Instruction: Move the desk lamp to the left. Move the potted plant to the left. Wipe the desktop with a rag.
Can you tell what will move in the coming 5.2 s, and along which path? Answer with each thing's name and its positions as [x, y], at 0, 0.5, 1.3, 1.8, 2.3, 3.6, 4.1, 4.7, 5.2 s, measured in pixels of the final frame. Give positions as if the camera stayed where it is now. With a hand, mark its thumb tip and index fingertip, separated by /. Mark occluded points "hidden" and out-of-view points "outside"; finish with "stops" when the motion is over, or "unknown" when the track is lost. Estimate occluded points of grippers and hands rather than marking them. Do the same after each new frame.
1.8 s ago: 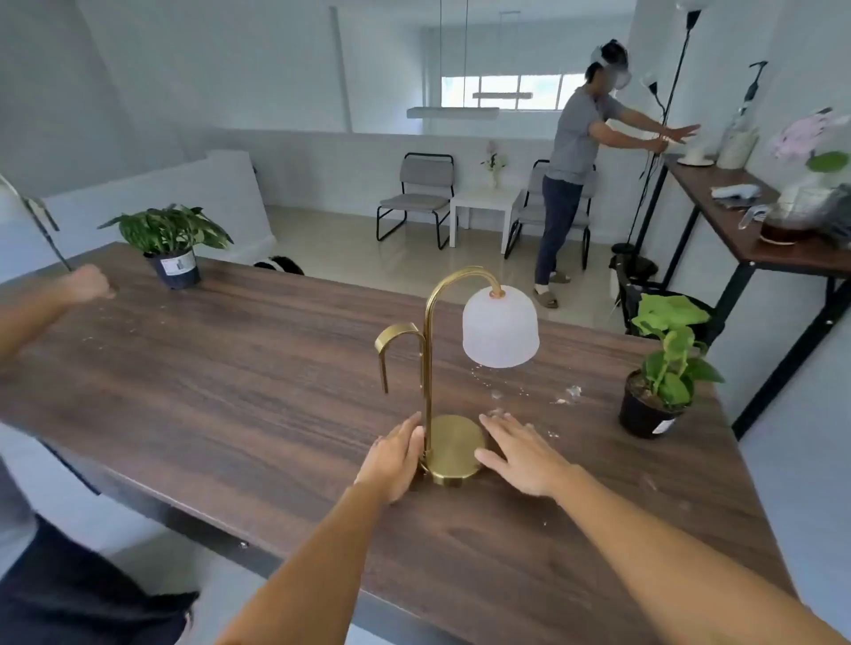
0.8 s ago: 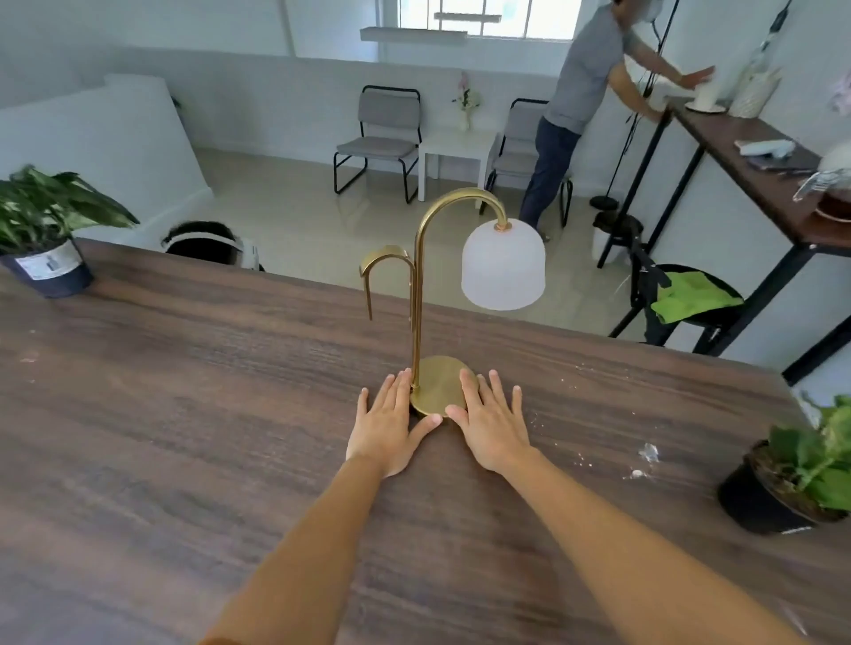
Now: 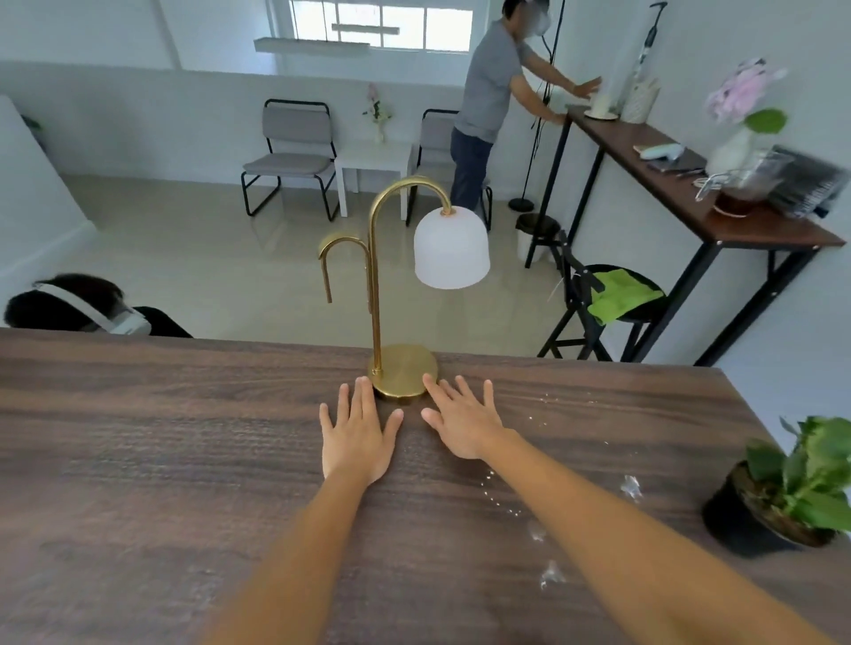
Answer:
small green plant in black pot: [778, 495] [778, 495] [523, 412] [391, 396] stops
left hand: [396, 408]/[363, 377] [601, 513]/[569, 465] [510, 451]/[488, 409] [368, 428]/[355, 396] [417, 594]/[379, 537] outside/[403, 636] stops
right hand: [428, 406]/[429, 373] [802, 588]/[776, 587] [559, 445]/[561, 401] [414, 422]/[417, 391] [557, 582]/[542, 574] outside outside outside outside

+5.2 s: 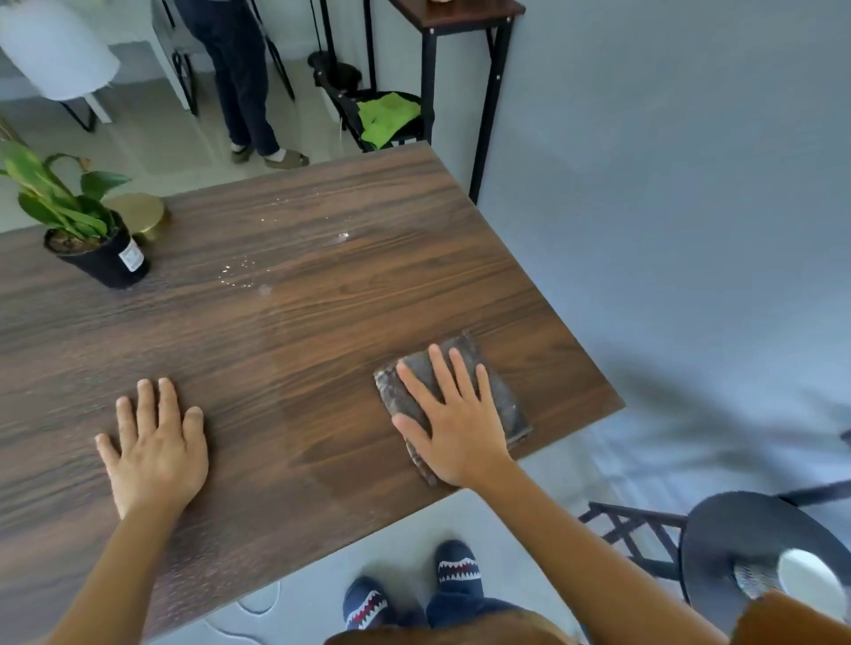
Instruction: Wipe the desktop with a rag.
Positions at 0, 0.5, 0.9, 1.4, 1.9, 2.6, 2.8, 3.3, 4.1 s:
gray folded rag: [448, 406] [555, 348] [582, 368] [309, 484] [180, 476] [104, 558] [256, 466] [129, 566] [313, 434]
left hand: [190, 411]/[164, 385] [193, 412]/[165, 387] [165, 447]/[137, 418] [72, 504]/[50, 466] [49, 507]/[34, 466] outside outside outside outside
right hand: [403, 412]/[409, 365] [503, 328]/[529, 299] [542, 353]/[544, 322] [288, 513]/[263, 471] [157, 496]/[148, 447] [92, 591]/[68, 541] [260, 467]/[250, 423] [145, 582]/[123, 532] [305, 428]/[308, 384]

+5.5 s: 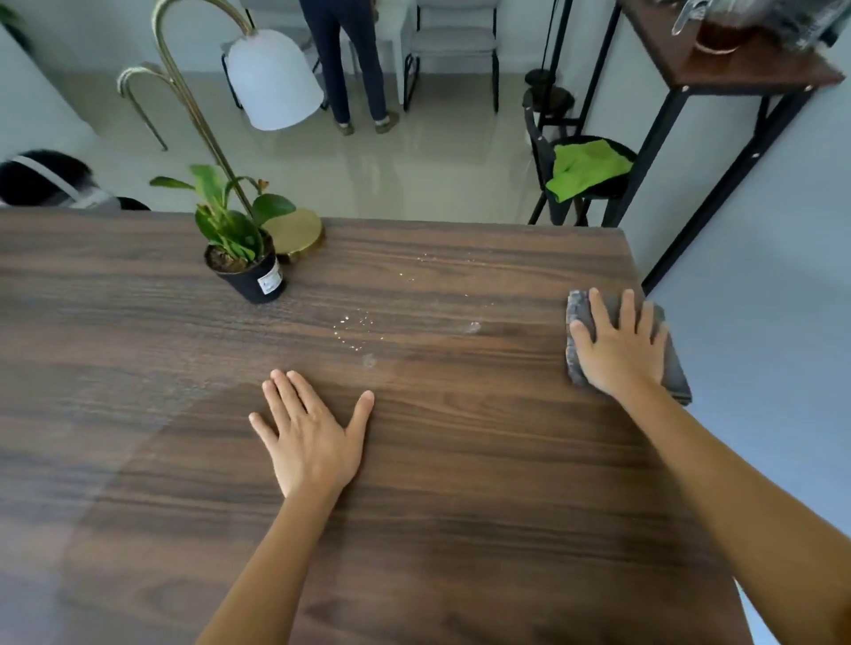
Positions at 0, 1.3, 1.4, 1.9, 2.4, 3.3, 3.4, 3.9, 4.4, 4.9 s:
gray folded rag: [622, 346] [607, 254] [616, 290] [573, 264] [508, 298] [431, 246] [380, 244] [386, 256] [354, 391] [285, 368]
left hand: [365, 394]/[286, 377] [361, 398]/[295, 384] [361, 397]/[295, 384] [361, 394]/[295, 381] [249, 393]/[200, 387] [257, 397]/[201, 385] [255, 396]/[198, 382] [252, 397]/[201, 387] [228, 392]/[197, 376] [177, 438]/[145, 412]
right hand: [579, 318]/[599, 291] [580, 235]/[601, 218] [587, 268]/[609, 248] [535, 244]/[562, 225] [469, 284]/[477, 255] [395, 231]/[403, 210] [346, 233]/[347, 213] [350, 246]/[349, 225] [309, 398]/[298, 364] [234, 371]/[242, 331]

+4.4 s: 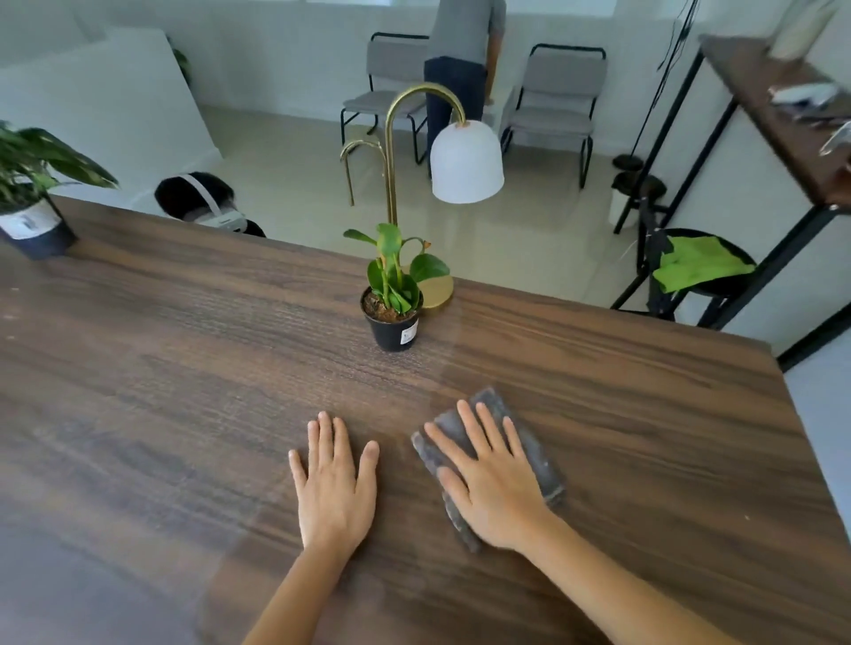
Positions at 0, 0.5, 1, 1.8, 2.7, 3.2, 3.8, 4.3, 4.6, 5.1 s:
small green plant in black pot: [392, 294] [392, 294] [392, 294] [392, 294] [319, 287] [355, 286] [369, 296] stops
gray folded rag: [488, 464] [409, 422] [479, 350] [475, 406] [455, 366] [551, 351] [419, 419] [754, 525] outside outside
left hand: [368, 439]/[335, 414] [316, 475]/[283, 439] [318, 474]/[286, 439] [316, 475]/[287, 444] [352, 308]/[276, 265] [380, 315]/[315, 255] [260, 463]/[245, 441] [336, 475]/[315, 440] [438, 523]/[405, 472] [450, 531]/[408, 468]
right hand: [443, 462]/[432, 422] [367, 415]/[376, 376] [448, 333]/[459, 311] [437, 408]/[430, 372] [421, 355]/[429, 324] [520, 334]/[528, 311] [377, 407]/[390, 371] [699, 465]/[740, 449] outside/[532, 589] outside

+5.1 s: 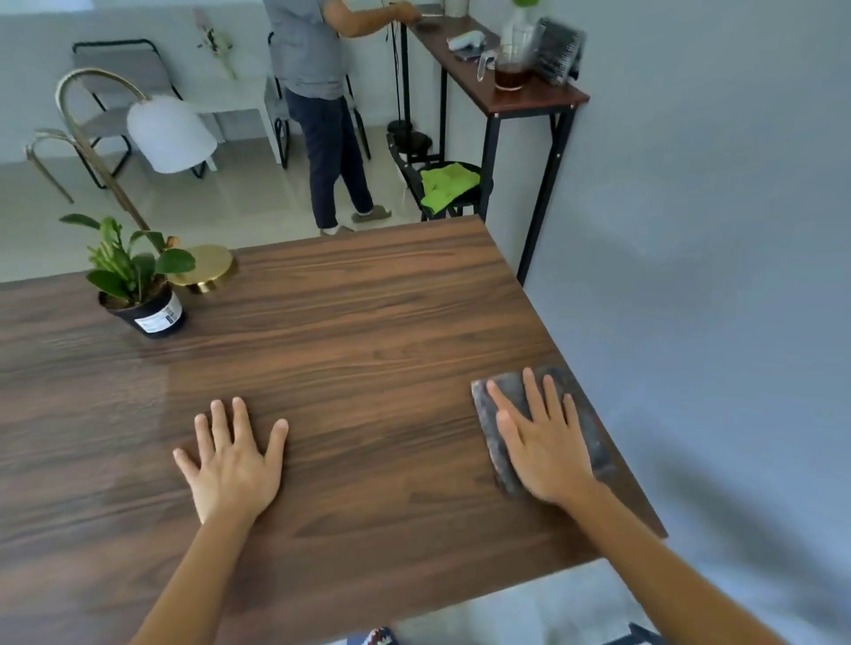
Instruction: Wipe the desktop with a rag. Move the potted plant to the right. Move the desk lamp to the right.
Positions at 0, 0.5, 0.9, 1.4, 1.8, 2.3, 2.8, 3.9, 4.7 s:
brass desk lamp with white shade: [112, 186] [112, 186] [112, 186] [112, 186] [112, 186] [112, 186] [112, 186] [300, 166] [416, 159]
small green plant in black pot: [137, 282] [137, 282] [137, 282] [215, 254] [405, 195] [476, 192] stops
gray folded rag: [539, 428] [567, 440] hidden hidden hidden hidden hidden hidden hidden
left hand: [279, 422]/[233, 402] [224, 400]/[229, 396] [81, 323]/[82, 312] [190, 277]/[184, 258] [380, 207]/[376, 192] [452, 200]/[445, 191] [248, 245]/[234, 238] [328, 260]/[323, 239] [400, 244]/[400, 222]
right hand: [511, 413]/[500, 375] [462, 422]/[455, 408] [198, 317]/[185, 319] [241, 276]/[242, 257] [420, 217]/[422, 208] [487, 213]/[485, 203] [341, 235]/[337, 248] [347, 252]/[358, 248] [431, 244]/[436, 235]

